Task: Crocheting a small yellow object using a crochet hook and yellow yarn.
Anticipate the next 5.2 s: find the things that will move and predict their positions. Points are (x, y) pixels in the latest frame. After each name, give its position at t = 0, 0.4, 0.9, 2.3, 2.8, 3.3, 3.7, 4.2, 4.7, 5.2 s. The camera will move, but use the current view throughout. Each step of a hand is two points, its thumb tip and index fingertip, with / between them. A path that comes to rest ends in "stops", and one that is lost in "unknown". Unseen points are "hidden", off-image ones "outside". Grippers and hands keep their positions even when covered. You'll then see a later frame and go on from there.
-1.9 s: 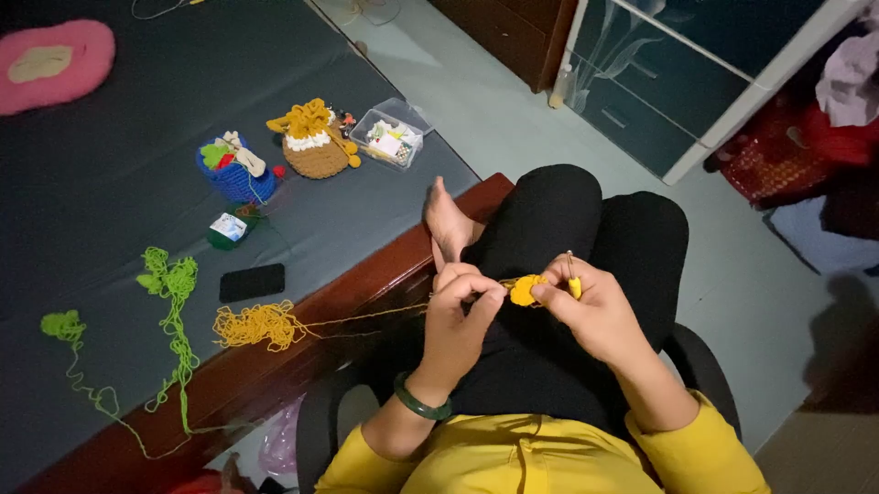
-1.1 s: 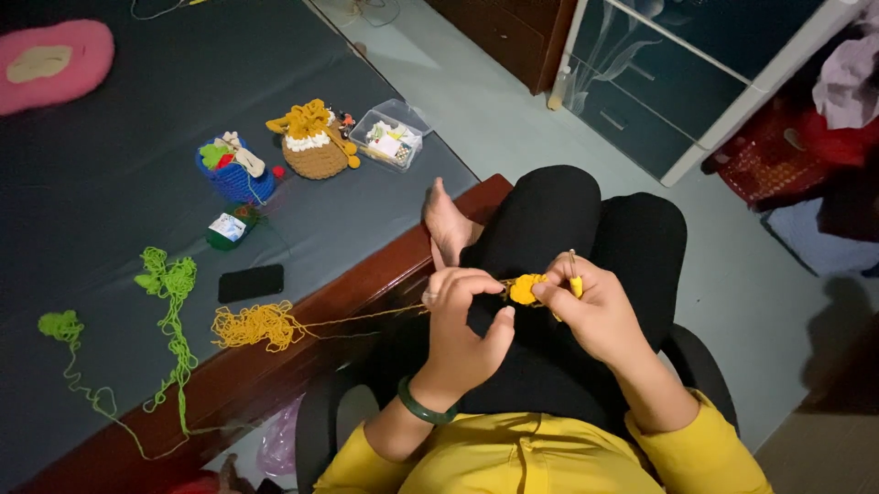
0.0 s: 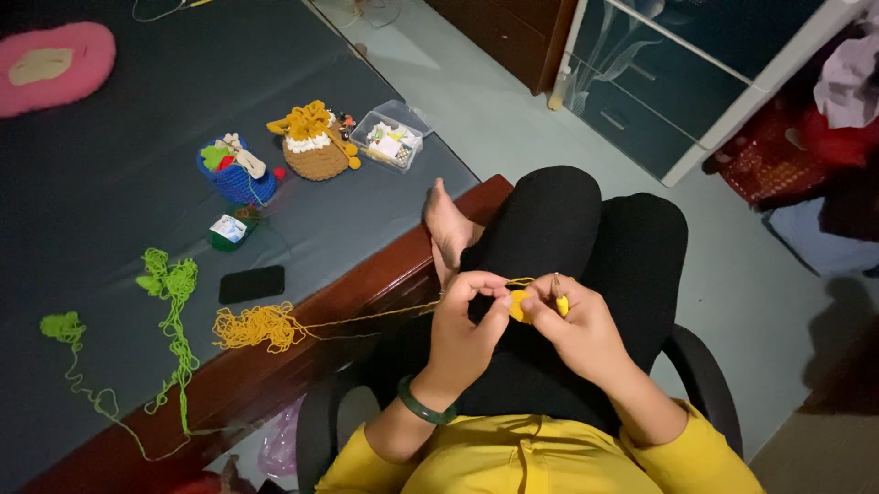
small yellow crochet piece with its yarn: (519, 305) (523, 300) (513, 299) (523, 318) (531, 312) (531, 318) (531, 319) (532, 326) (528, 319) (509, 301)
yellow-handled crochet hook: (562, 302) (570, 301) (571, 308) (570, 315) (585, 312) (581, 314) (579, 314) (578, 314) (578, 313) (547, 313)
left hand: (504, 300)/(503, 285) (512, 302)/(509, 293) (508, 302)/(510, 283) (519, 320)/(509, 288) (527, 320)/(511, 282) (523, 324)/(507, 280) (522, 322)/(505, 279) (522, 319)/(509, 282) (526, 309)/(517, 290) (501, 294)/(506, 286)
right hand: (526, 301)/(526, 305) (531, 297)/(529, 302) (531, 301)/(526, 298) (538, 316)/(538, 320) (547, 311)/(545, 316) (543, 316)/(542, 317) (540, 318)/(540, 318) (539, 323)/(539, 321) (539, 316)/(539, 314) (548, 320)/(545, 318)

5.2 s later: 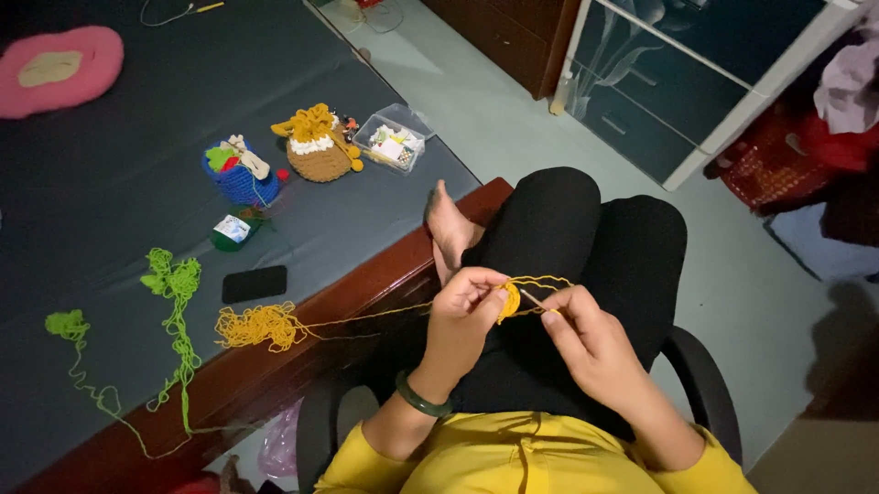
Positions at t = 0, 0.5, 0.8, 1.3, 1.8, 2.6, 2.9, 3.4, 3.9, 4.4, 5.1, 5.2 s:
small yellow crochet piece with its yarn: (510, 299) (515, 303) (516, 305) (541, 317) (515, 308) (507, 313) (502, 294) (502, 294) (508, 290) stops
yellow-handled crochet hook: (548, 312) (551, 316) (549, 313) (563, 315) (548, 316) (545, 320) (539, 307) (535, 306) (537, 304) (538, 306) (528, 308) (529, 307)
left hand: (502, 292)/(507, 284) (508, 297)/(515, 292) (509, 303)/(521, 291) (510, 310)/(510, 316) (517, 310)/(523, 276) (504, 313)/(517, 272) (503, 304)/(514, 274) (501, 303)/(506, 257) (501, 298)/(503, 249) (513, 302)/(515, 260) (509, 299)/(489, 249) (511, 300)/(490, 247)
right hand: (549, 318)/(546, 316) (546, 322)/(545, 315) (543, 321)/(537, 288) (569, 318)/(546, 288) (546, 324)/(528, 293) (559, 330)/(529, 311) (550, 321)/(522, 293) (540, 314)/(522, 289) (544, 317)/(523, 284) (541, 316)/(522, 285) (531, 314)/(523, 293) (531, 312)/(523, 292)

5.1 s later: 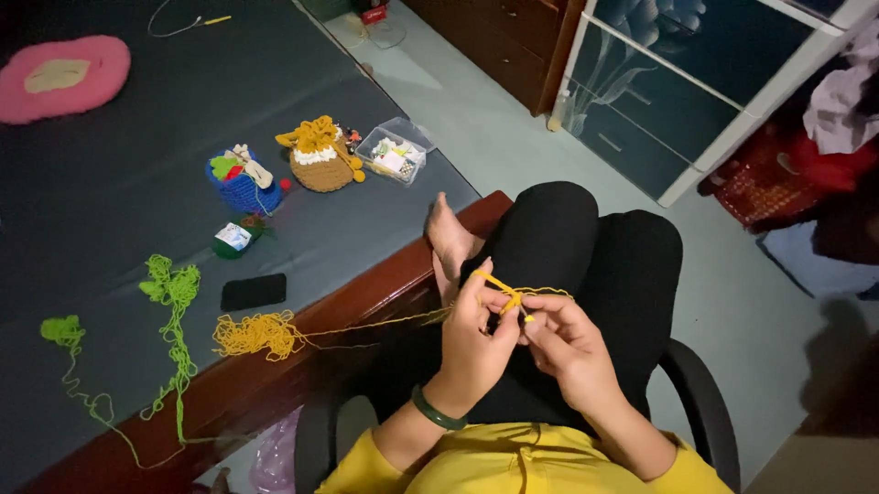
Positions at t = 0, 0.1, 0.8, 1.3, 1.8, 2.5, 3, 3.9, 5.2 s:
small yellow crochet piece with its yarn: (512, 303) (513, 302) (502, 297) (508, 305) (513, 314) (523, 323) (521, 331) (530, 327) (537, 316)
yellow-handled crochet hook: (529, 318) (529, 317) (533, 318) (539, 317) (539, 322) (548, 325) (545, 326) (554, 325) (562, 323)
left hand: (511, 309)/(491, 260) (512, 310)/(492, 258) (500, 306)/(490, 258) (507, 312)/(488, 257) (512, 325)/(500, 262) (528, 339)/(515, 274) (521, 327)/(523, 279) (518, 327)/(521, 275) (523, 324)/(512, 266)
right hand: (532, 325)/(524, 304) (531, 322)/(524, 303) (540, 326)/(518, 296) (541, 324)/(526, 282) (542, 327)/(524, 293) (532, 327)/(530, 331) (527, 335)/(535, 341) (536, 332)/(543, 336) (543, 323)/(547, 332)

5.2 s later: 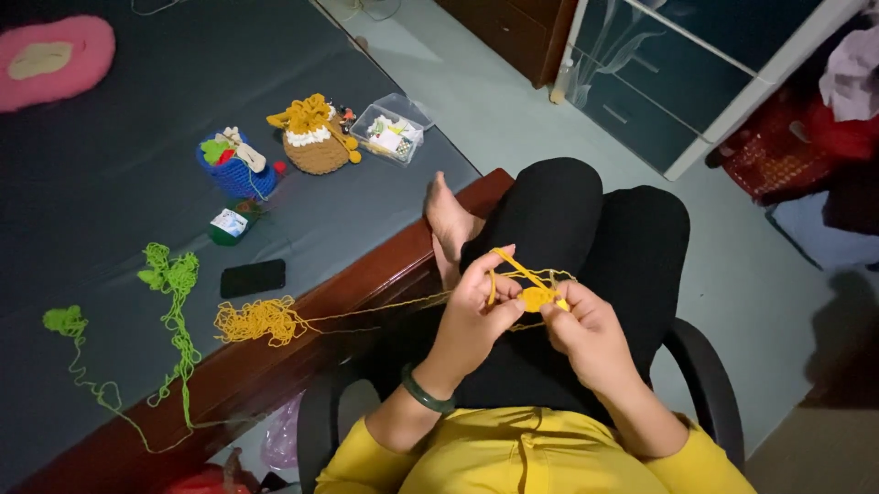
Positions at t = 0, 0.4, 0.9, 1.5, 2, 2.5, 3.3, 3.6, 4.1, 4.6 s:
right hand: (542, 305)/(546, 314) (538, 313)/(542, 318) (537, 317)/(541, 322) (546, 301)/(547, 306) (539, 306)/(541, 311) (537, 308)/(542, 310) (538, 299)/(531, 296) (538, 300)/(534, 299) (552, 297)/(548, 300) (548, 301)/(543, 308)

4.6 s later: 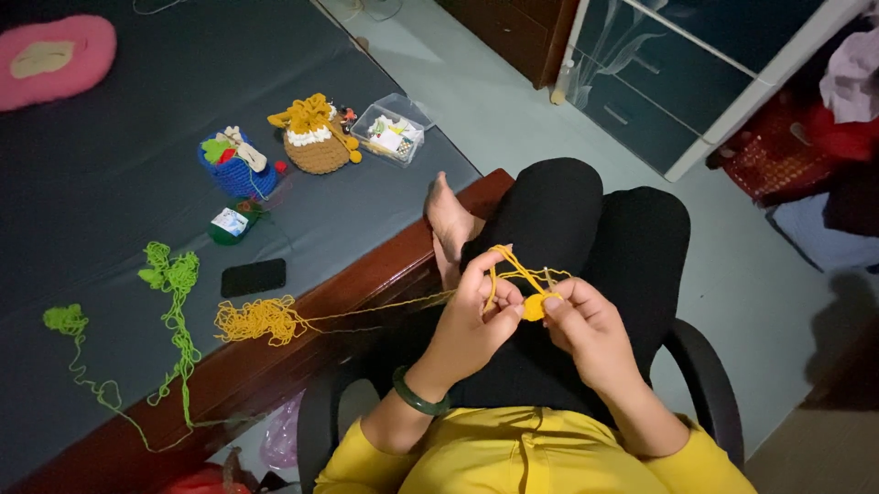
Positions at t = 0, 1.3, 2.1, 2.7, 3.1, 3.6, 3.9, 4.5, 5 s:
right hand: (549, 302)/(544, 309) (544, 329)/(549, 292) (544, 329)/(548, 292) (548, 320)/(541, 301) (546, 318)/(539, 305) (545, 316)/(540, 305) (547, 319)/(541, 307) (554, 321)/(543, 302) (546, 319)/(542, 297)

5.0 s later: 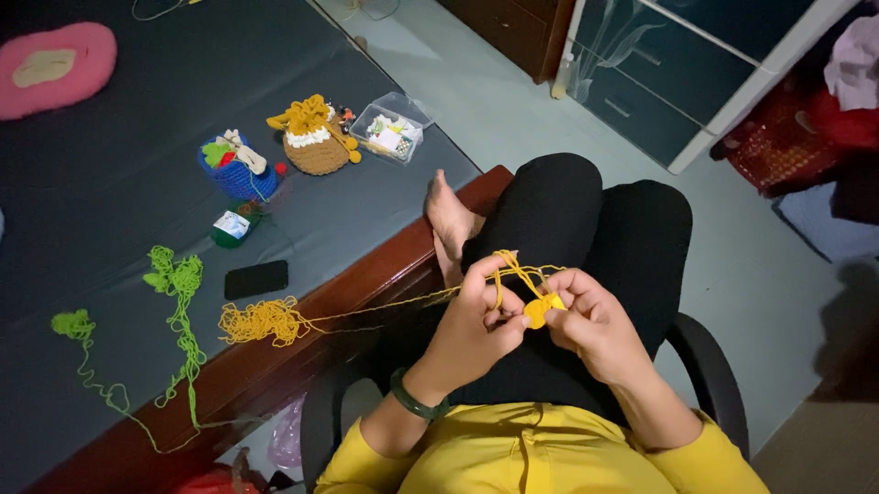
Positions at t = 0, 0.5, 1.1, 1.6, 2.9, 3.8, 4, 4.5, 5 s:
small yellow crochet piece with its yarn: (537, 313) (536, 312) (530, 306) (496, 289) (494, 295) (504, 282) stops
yellow-handled crochet hook: (558, 303) (557, 304) (552, 309) (553, 303) (801, 208) (602, 272) (633, 253) (644, 234) (651, 231)
left hand: (522, 323)/(509, 257) (520, 315)/(509, 256) (536, 318)/(509, 250) (503, 292)/(486, 235) (502, 294)/(510, 258) (502, 282)/(502, 277) (498, 277)/(498, 274) stops
right hand: (546, 315)/(542, 293) (546, 316)/(543, 302) (534, 316)/(532, 300) (542, 312)/(542, 282) (765, 191)/(760, 199) (550, 288)/(543, 275) (584, 252)/(586, 254) (602, 226)/(604, 230) (611, 218)/(616, 225)

